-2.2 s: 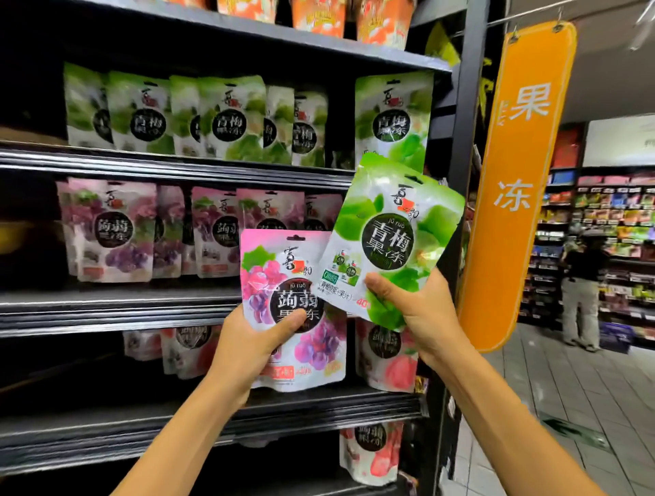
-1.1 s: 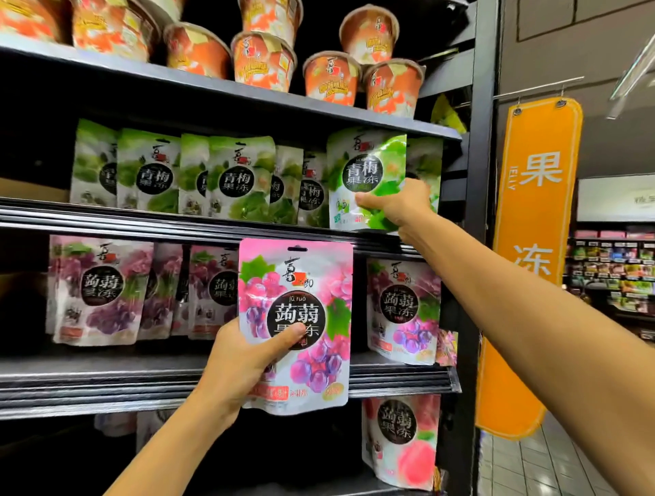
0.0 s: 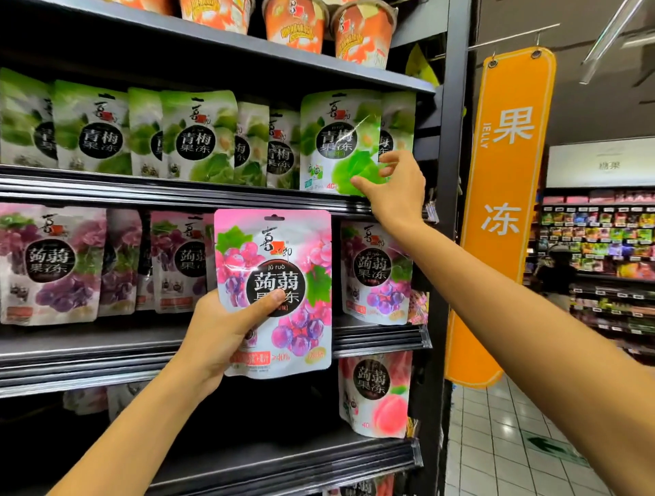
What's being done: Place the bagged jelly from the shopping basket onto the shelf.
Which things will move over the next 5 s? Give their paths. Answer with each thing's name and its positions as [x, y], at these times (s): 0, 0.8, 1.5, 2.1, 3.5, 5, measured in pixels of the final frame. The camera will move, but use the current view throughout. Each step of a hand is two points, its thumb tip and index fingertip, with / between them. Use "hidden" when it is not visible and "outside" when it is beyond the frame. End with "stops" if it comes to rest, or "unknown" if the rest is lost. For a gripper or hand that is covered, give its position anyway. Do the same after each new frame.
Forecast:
pink grape jelly pouch: [274, 292] [303, 310] [347, 274] [343, 272] hidden hidden
left hand: [280, 298]/[276, 285] [299, 301]/[297, 302] [352, 348]/[338, 304] [347, 350]/[336, 308] outside unknown
right hand: [352, 176]/[381, 162] [317, 338]/[325, 313] [352, 289]/[361, 280] [365, 312]/[368, 311] outside outside

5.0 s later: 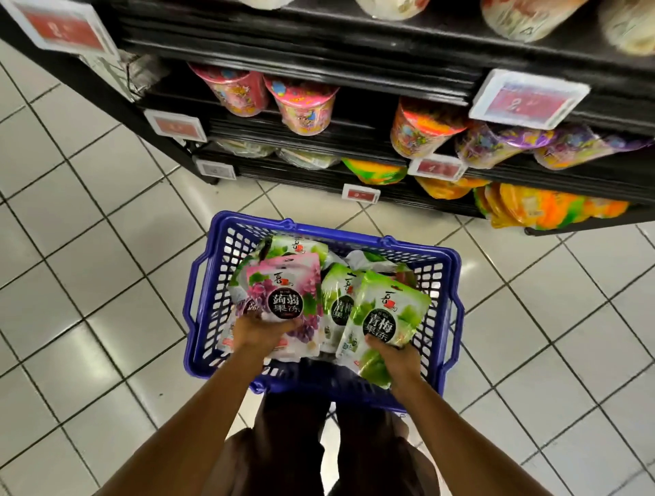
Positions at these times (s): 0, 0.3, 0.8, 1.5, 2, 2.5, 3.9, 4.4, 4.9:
green plum jelly pouch: [382, 327] [452, 312] hidden hidden hidden hidden hidden hidden hidden
pink grape jelly pouch: [286, 305] [299, 300] hidden hidden hidden hidden hidden hidden hidden
left hand: [301, 318]/[269, 311] [327, 360]/[288, 303] unknown
right hand: [364, 337]/[378, 337] [429, 347]/[441, 314] unknown

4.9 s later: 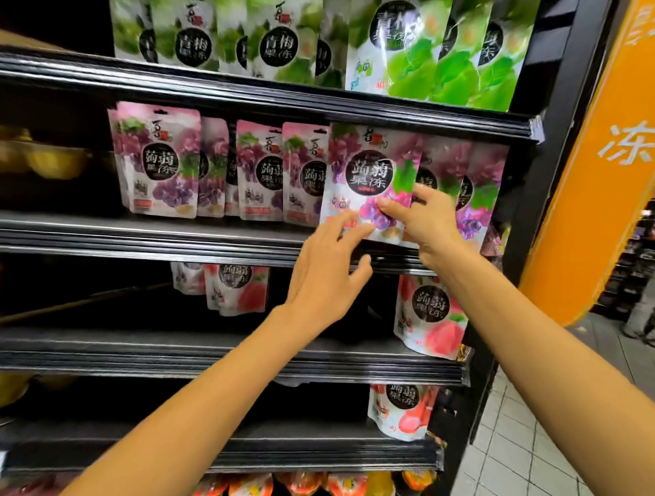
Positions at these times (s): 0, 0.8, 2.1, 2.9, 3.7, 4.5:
pink grape jelly pouch: [369, 183] [381, 189] hidden hidden hidden [415, 186]
pink grape jelly pouch: hidden hidden outside outside outside [231, 451]
pink grape jelly pouch: hidden hidden outside outside outside [109, 445]
left hand: [366, 255]/[368, 225] [385, 270]/[382, 239] outside outside outside outside/[101, 462]
right hand: [375, 202]/[382, 195] [420, 228]/[426, 216] outside outside outside [218, 489]/outside

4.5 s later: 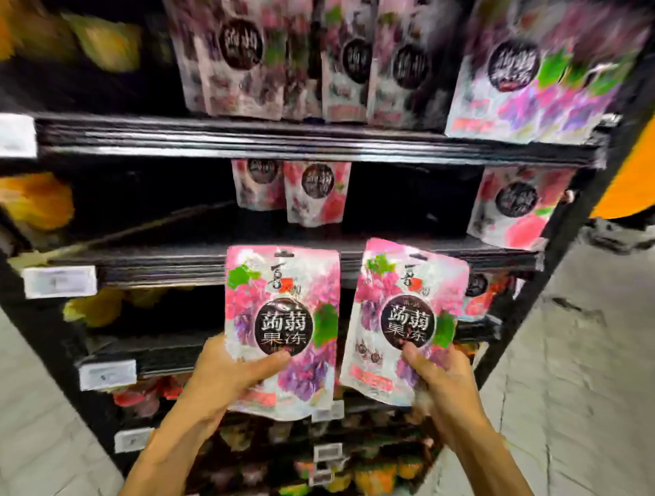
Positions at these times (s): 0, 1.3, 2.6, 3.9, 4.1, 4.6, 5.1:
pink grape jelly pouch: [405, 322] [460, 69] [448, 71] [471, 58] stops
pink grape jelly pouch: [281, 331] [382, 182] [394, 189] [443, 86] [459, 51] [447, 53] [435, 52]
left hand: [291, 368]/[276, 344] [393, 212]/[374, 193] [405, 223]/[380, 201] [412, 77]/[383, 71] [435, 116]/[437, 83] [431, 158]/[439, 107] [420, 159]/[424, 110]
right hand: [399, 350]/[401, 357] [468, 70]/[487, 62] [480, 112]/[493, 93] [457, 91]/[455, 93] [464, 55]/[469, 59] [464, 105]/[468, 95] [448, 109]/[451, 98]

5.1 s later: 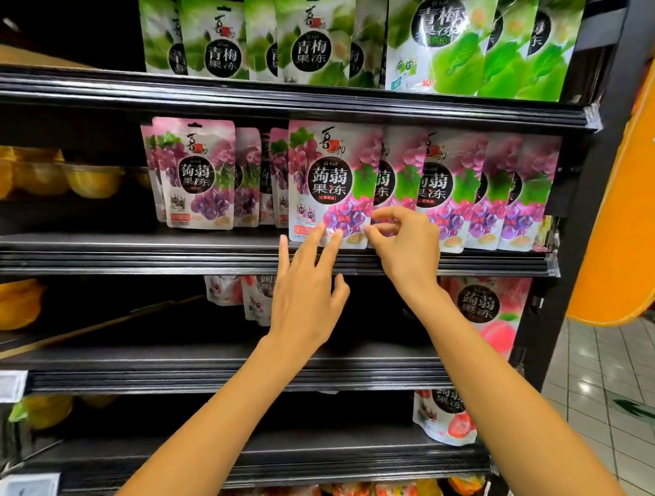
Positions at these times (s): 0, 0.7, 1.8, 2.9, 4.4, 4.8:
green plum jelly pouch: hidden hidden outside outside [316, 70] [397, 2]
green plum jelly pouch: hidden hidden outside outside [144, 118] [251, 71]
left hand: [338, 273]/[338, 228] [289, 336]/[302, 329] outside outside [148, 165]/[169, 146] [254, 95]/[252, 92]
right hand: [366, 225]/[369, 216] [342, 296]/[342, 287] outside outside [307, 146]/[342, 136] [379, 35]/[416, 17]

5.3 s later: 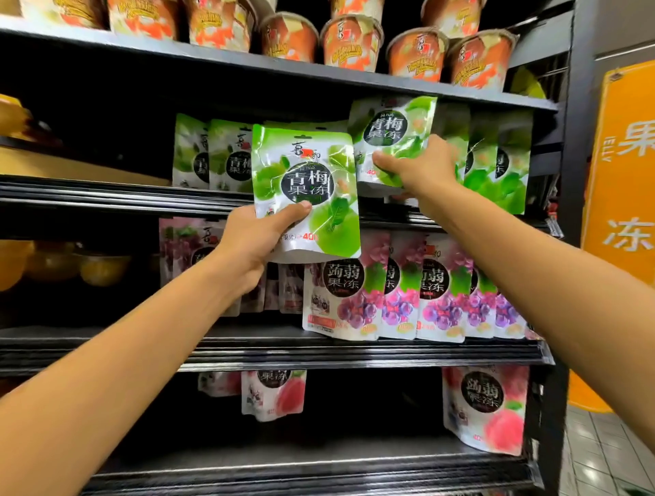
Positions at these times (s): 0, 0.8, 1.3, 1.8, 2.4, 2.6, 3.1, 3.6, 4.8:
green plum jelly pouch: [390, 141] [381, 149] [394, 150] [409, 130] [409, 130] [409, 130] [409, 130] [409, 130] hidden
green plum jelly pouch: [306, 192] [313, 190] [326, 184] [348, 161] [344, 146] [344, 147] [347, 150] [351, 162] hidden
left hand: [310, 208]/[304, 202] [314, 200]/[311, 198] [326, 199]/[322, 196] [323, 140]/[300, 154] [340, 206]/[338, 176] [338, 208]/[338, 177] [341, 201]/[341, 185] [308, 267]/[323, 269] outside
right hand: [371, 153]/[408, 146] [380, 175]/[407, 180] [394, 176]/[431, 163] [353, 152]/[360, 156] [350, 146]/[371, 162] [370, 182]/[379, 184] [365, 184]/[382, 179] [373, 227]/[369, 241] outside

